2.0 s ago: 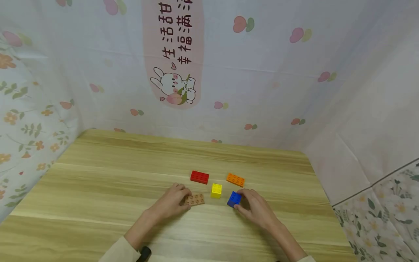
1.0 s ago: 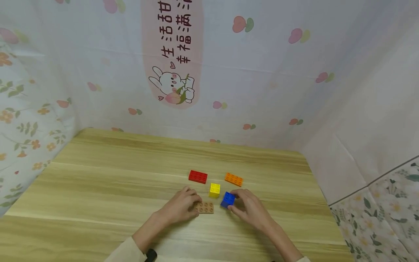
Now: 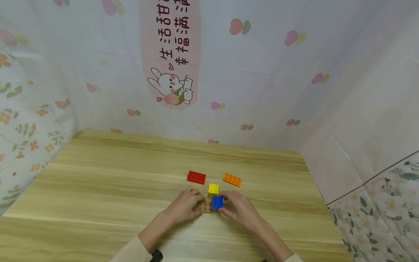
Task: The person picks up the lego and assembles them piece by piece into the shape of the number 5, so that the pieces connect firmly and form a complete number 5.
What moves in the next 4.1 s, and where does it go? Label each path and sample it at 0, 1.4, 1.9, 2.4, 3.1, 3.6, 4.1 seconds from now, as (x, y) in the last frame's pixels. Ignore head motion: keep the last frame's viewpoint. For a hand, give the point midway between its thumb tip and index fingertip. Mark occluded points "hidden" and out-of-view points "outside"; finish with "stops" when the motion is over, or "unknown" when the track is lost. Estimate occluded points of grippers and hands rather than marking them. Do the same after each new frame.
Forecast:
left hand: (206, 209) (205, 209) (213, 206) stops

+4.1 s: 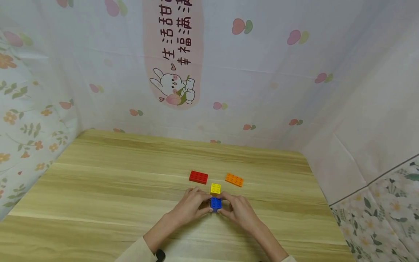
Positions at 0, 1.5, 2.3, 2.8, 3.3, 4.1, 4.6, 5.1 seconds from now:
red flat lego plate: (198, 178) (198, 177) (198, 176) (206, 171) (211, 182) (212, 197) stops
left hand: (215, 206) (203, 208) (203, 208) (199, 206) (197, 198) (208, 198) (208, 201) (206, 201)
right hand: (218, 207) (205, 177) (205, 178) (213, 175) (218, 186) (221, 200) stops

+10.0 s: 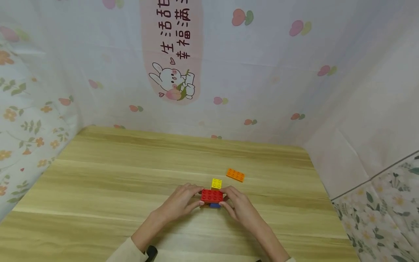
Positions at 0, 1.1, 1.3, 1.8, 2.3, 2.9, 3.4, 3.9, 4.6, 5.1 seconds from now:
left hand: (207, 197) (206, 199) (206, 199) (207, 196) (206, 192) (205, 191) (205, 192) (205, 191) stops
right hand: (220, 198) (220, 200) (220, 199) (221, 200) (226, 198) (226, 187) (221, 187) (222, 184) (220, 180) (216, 185)

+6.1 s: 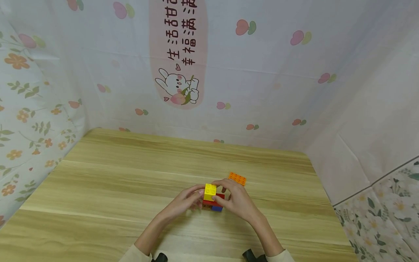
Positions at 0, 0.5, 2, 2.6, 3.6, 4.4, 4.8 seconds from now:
right hand: (213, 193) (213, 194) (212, 195) (212, 195) (214, 195) (244, 180) (244, 182)

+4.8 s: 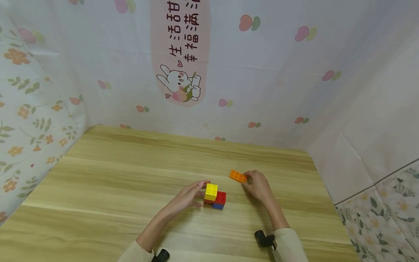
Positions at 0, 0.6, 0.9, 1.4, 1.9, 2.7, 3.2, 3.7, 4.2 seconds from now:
orange flat lego plate: (238, 177) (233, 175) (229, 178) (225, 182) (220, 187) (218, 189) stops
right hand: (245, 180) (241, 179) (236, 182) (232, 186) (228, 190) (226, 192) stops

